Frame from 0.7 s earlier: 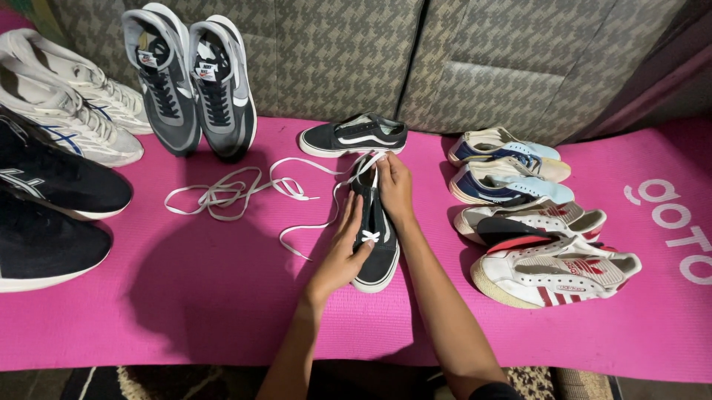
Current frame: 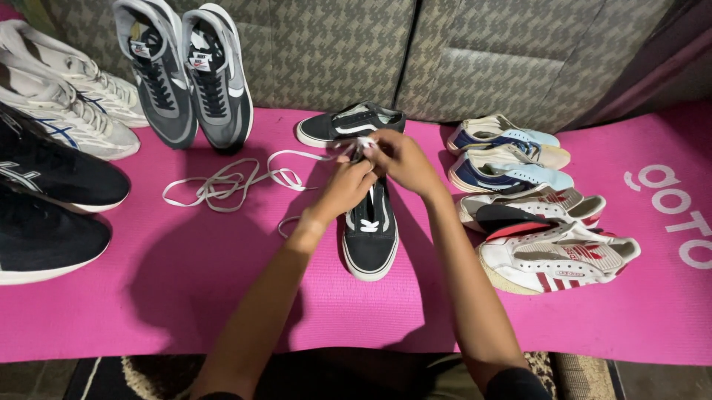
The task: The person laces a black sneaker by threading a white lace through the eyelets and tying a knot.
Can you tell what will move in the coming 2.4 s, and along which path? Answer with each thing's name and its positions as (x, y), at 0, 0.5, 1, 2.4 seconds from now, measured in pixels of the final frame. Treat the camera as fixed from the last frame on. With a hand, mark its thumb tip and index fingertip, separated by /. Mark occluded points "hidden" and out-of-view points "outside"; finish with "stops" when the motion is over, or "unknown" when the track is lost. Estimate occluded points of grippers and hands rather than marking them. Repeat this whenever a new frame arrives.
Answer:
white shoelace: (364, 150) (373, 162) (374, 164) (370, 155)
left hand: (379, 175)/(368, 184) (378, 167)/(384, 155) (379, 172)/(387, 161) (388, 161)/(379, 166)
right hand: (368, 154)/(369, 143) (375, 229)/(372, 224) (378, 227)/(378, 222) (362, 192)/(363, 180)

